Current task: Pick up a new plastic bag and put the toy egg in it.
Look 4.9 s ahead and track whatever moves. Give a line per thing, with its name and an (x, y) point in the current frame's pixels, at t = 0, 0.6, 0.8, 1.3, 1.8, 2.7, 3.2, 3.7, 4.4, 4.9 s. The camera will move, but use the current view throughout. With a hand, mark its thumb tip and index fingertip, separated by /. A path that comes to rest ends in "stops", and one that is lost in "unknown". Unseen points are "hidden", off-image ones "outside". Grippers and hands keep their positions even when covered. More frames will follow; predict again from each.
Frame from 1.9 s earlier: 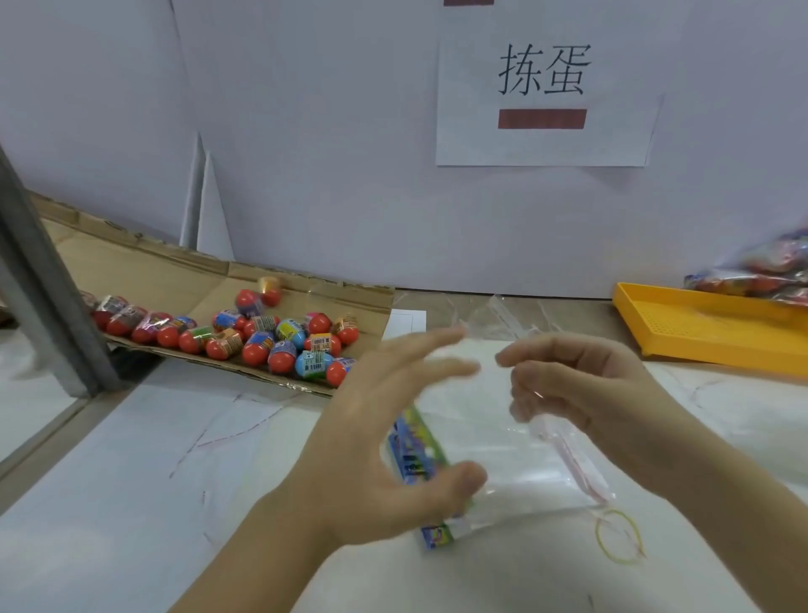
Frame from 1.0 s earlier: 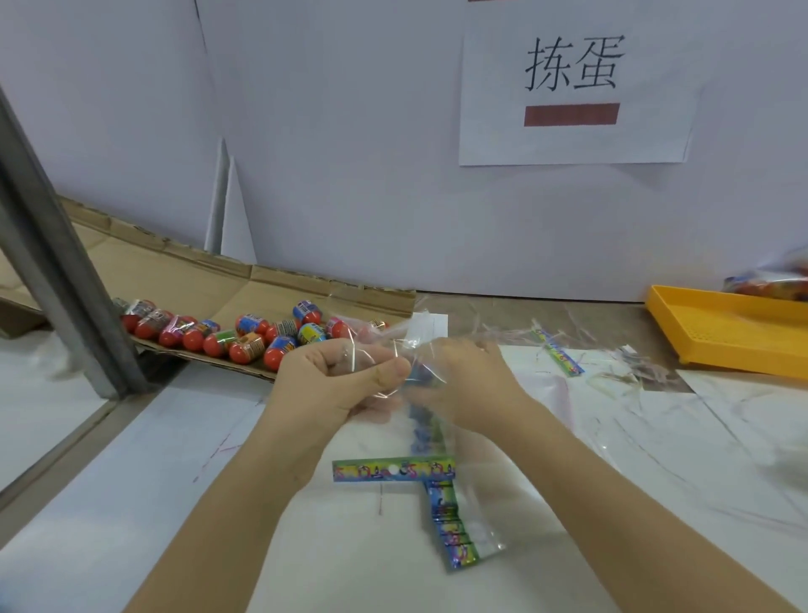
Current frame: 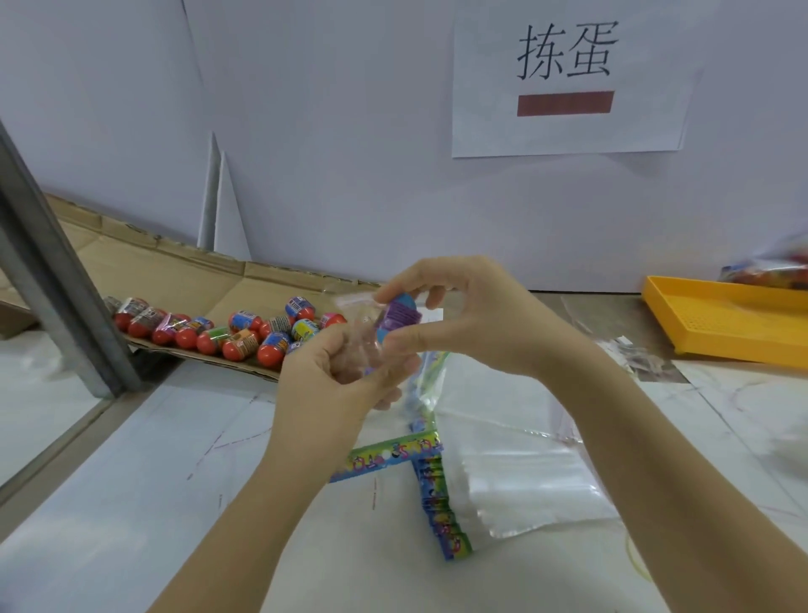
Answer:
clear plastic bag with colorful header: (379, 389) (388, 379) (386, 380) (364, 338) (302, 318) (386, 354) (385, 353) (385, 344) (333, 337) (347, 341)
blue toy egg with purple label: (398, 319) (387, 343) (378, 375) (350, 352) (299, 346) (375, 383) (371, 376) (375, 375) (330, 373) (346, 387)
red toy egg with blue label: hidden hidden hidden hidden hidden (422, 259) (409, 334) (407, 363) (365, 347) (382, 369)
left hand: (416, 363)/(399, 338) (409, 350)/(410, 317) (385, 336)/(387, 307) (390, 327)/(382, 327) (304, 298)/(317, 312) (432, 403)/(396, 321) (428, 377)/(396, 303) (429, 385)/(396, 298) (343, 321)/(358, 329) (373, 350)/(374, 332)
right hand: (377, 343)/(373, 304) (374, 315)/(374, 325) (369, 291)/(359, 281) (359, 353)/(356, 341) (371, 391)/(352, 357) (412, 253)/(397, 221) (388, 281)/(388, 281) (380, 350)/(388, 270) (398, 352)/(381, 313) (405, 291)/(399, 268)

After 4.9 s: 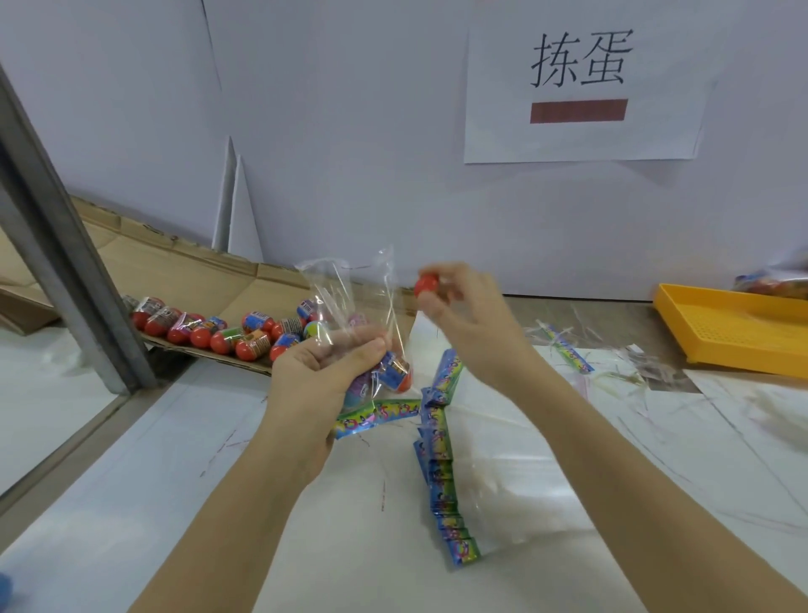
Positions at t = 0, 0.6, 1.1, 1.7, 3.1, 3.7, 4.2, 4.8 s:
clear plastic bag with colorful header: (360, 344) (402, 370) (408, 366) (399, 383) (361, 363) (396, 377) (395, 370) (396, 367)
blue toy egg with purple label: (357, 389) (387, 409) (390, 407) (387, 411) (358, 391) (383, 416) (386, 411) (384, 408)
red toy egg with blue label: (394, 372) (422, 399) (426, 397) (419, 398) (394, 379) (418, 405) (423, 397) (418, 395)
red toy egg with tan label: (428, 286) (418, 282) (420, 281) (393, 342) hidden (374, 363) (375, 357) (373, 356)
red toy egg with orange label: hidden hidden hidden hidden (443, 266) (417, 272) (419, 314) (417, 335)
left hand: (385, 354)/(386, 336) (426, 371)/(414, 328) (418, 360)/(417, 321) (417, 350)/(421, 347) (373, 343)/(378, 321) (420, 370)/(416, 346) (422, 357)/(419, 312) (413, 356)/(408, 311)
right hand: (417, 295)/(411, 272) (395, 287)/(410, 250) (406, 281)/(410, 263) (386, 293)/(404, 350) (455, 259)/(458, 253) (411, 290)/(400, 243) (416, 299)/(412, 300) (406, 297)/(402, 309)

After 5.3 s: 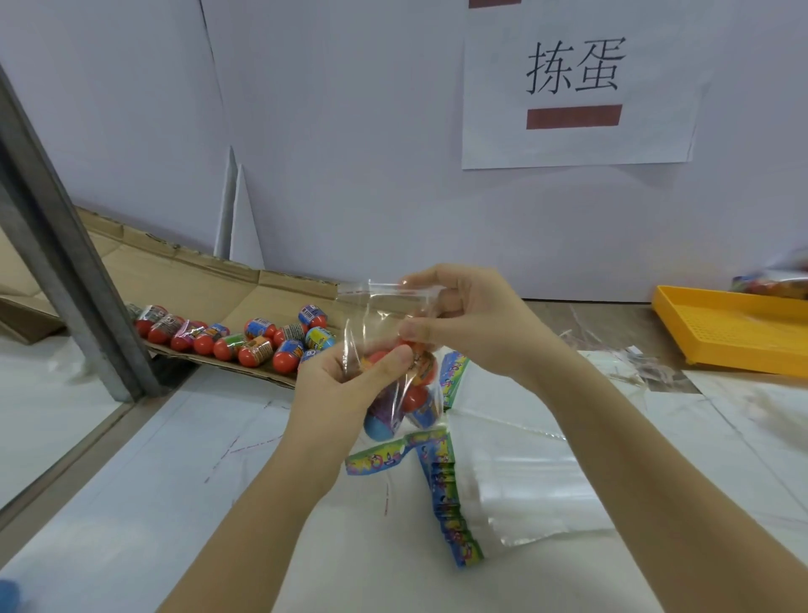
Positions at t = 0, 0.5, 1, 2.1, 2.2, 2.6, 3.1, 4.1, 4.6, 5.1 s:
clear plastic bag with colorful header: (391, 377) (385, 376) (394, 358) (408, 421) (408, 422) (405, 414) (388, 405) (382, 411) (394, 411) (392, 384)
blue toy egg with purple label: (384, 416) (375, 409) (385, 394) (392, 455) (392, 456) (393, 452) (373, 440) (363, 437) (381, 440) (377, 412)
red toy egg with blue label: (420, 404) (412, 399) (422, 385) (429, 452) (430, 451) (435, 448) (416, 434) (403, 427) (421, 433) (417, 406)
red toy egg with tan label: (379, 361) (374, 372) (375, 360) (401, 413) (401, 412) (394, 408) (367, 396) (356, 397) (376, 399) (371, 377)
red toy egg with orange label: (420, 365) (408, 361) (414, 356) (432, 406) (432, 405) (433, 399) (411, 385) (396, 387) (416, 388) (415, 363)
thin clear adhesive backing strip: hidden hidden hidden (390, 330) (391, 327) (433, 300) (472, 304) (565, 340) hidden hidden
left hand: (408, 358)/(409, 335) (390, 345)/(395, 335) (372, 338)/(385, 329) (396, 352)/(379, 299) (395, 349)/(377, 294) (382, 347)/(381, 311) (361, 343)/(354, 314) (346, 354)/(345, 333) (366, 343)/(357, 316) (361, 322)/(352, 304)
right hand: (396, 327)/(392, 290) (390, 343)/(395, 283) (390, 343)/(406, 284) (402, 286)/(402, 308) (407, 284)/(408, 308) (445, 278)/(448, 285) (509, 289)/(513, 297) (599, 356)/(575, 346) (601, 231)/(680, 156) (394, 343)/(392, 356)

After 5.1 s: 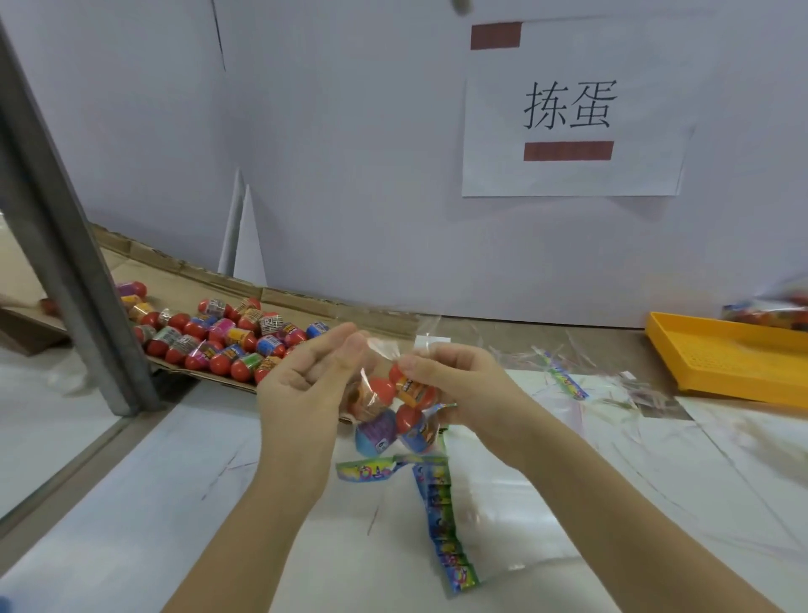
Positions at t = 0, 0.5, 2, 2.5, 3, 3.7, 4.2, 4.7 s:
clear plastic bag with colorful header: (391, 404) (398, 394) (438, 415) (449, 413) (445, 407) (443, 403) (435, 331) (393, 359)
blue toy egg with purple label: (376, 432) (382, 418) (420, 429) (435, 430) (431, 427) (426, 423) (402, 387) (383, 359)
red toy egg with blue label: (415, 427) (422, 411) (464, 418) (475, 412) (467, 410) (467, 416) (438, 380) (415, 353)
red toy egg with tan label: (371, 397) (379, 381) (407, 388) (417, 390) (414, 386) (420, 380) (419, 333) (420, 393)
red toy egg with orange label: (414, 384) (416, 370) (449, 374) (454, 369) (446, 369) (455, 367) (451, 333) (391, 401)
left hand: (363, 344)/(354, 325) (358, 354)/(371, 347) (356, 370)/(397, 375) (372, 384)/(400, 403) (437, 404)/(388, 410) (423, 407)/(415, 367) (369, 366)/(369, 370) (386, 373)/(393, 367)
right hand: (394, 364)/(392, 376) (425, 348)/(420, 351) (480, 357)/(473, 345) (484, 346)/(481, 342) (475, 353)/(472, 346) (459, 392)/(437, 359) (452, 362)/(450, 317) (411, 380)/(417, 341)

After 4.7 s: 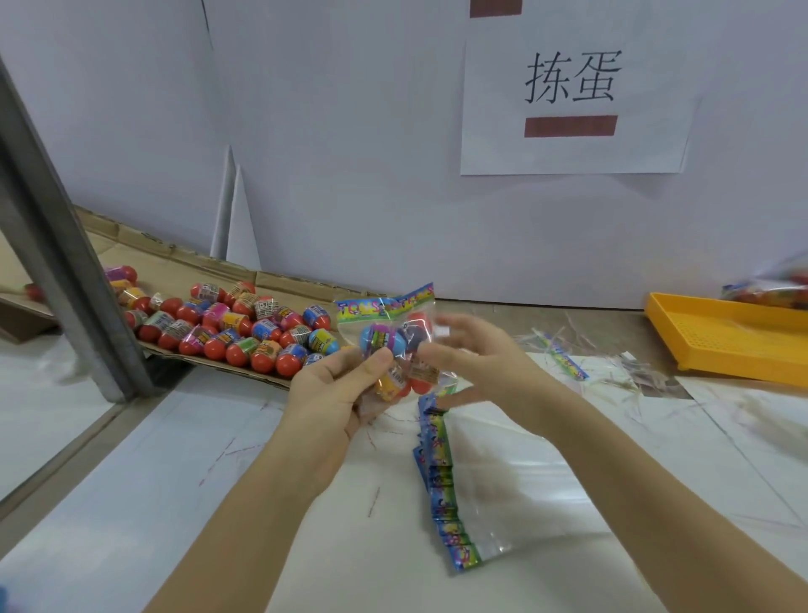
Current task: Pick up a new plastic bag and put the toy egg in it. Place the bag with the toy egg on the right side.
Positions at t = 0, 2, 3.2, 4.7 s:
clear plastic bag with colorful header: (391, 344) outside stops
clear plastic bag with colorful header: hidden hidden (407, 430) (625, 273)

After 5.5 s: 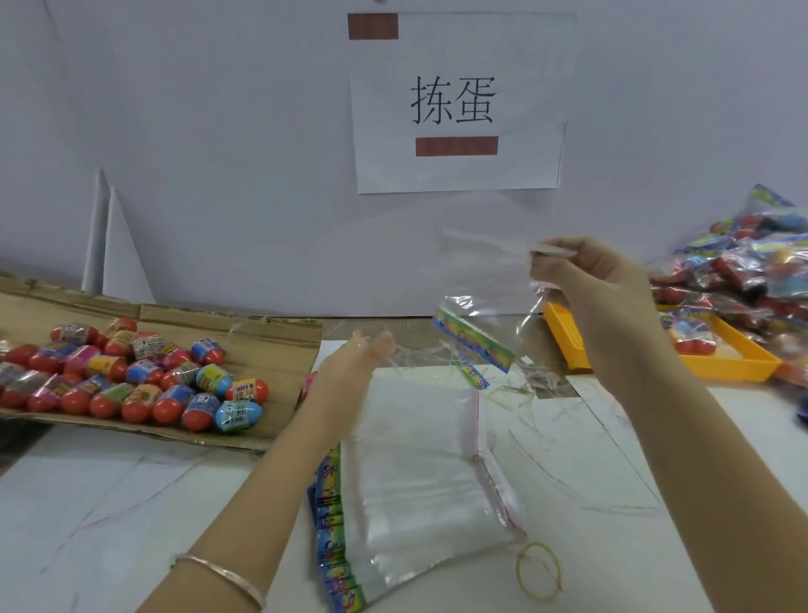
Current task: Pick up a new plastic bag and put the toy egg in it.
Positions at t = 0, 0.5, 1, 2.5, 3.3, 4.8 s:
clear plastic bag with colorful header: (492, 301) (518, 405) (500, 438) (479, 451) (503, 448) (475, 485)
thin clear plastic scrap: (394, 356) (428, 353) (431, 355) (443, 348) (435, 354) hidden
left hand: (399, 332)/(406, 344) (365, 326)/(405, 347) (382, 317)/(422, 352) (432, 359)/(416, 328) (421, 326)/(422, 291) (298, 265)/(326, 249)
right hand: (534, 262)/(531, 250) (460, 339)/(458, 325) (428, 348)/(425, 374) (424, 369)/(422, 372) (431, 377)/(448, 392) (392, 400)/(390, 373)

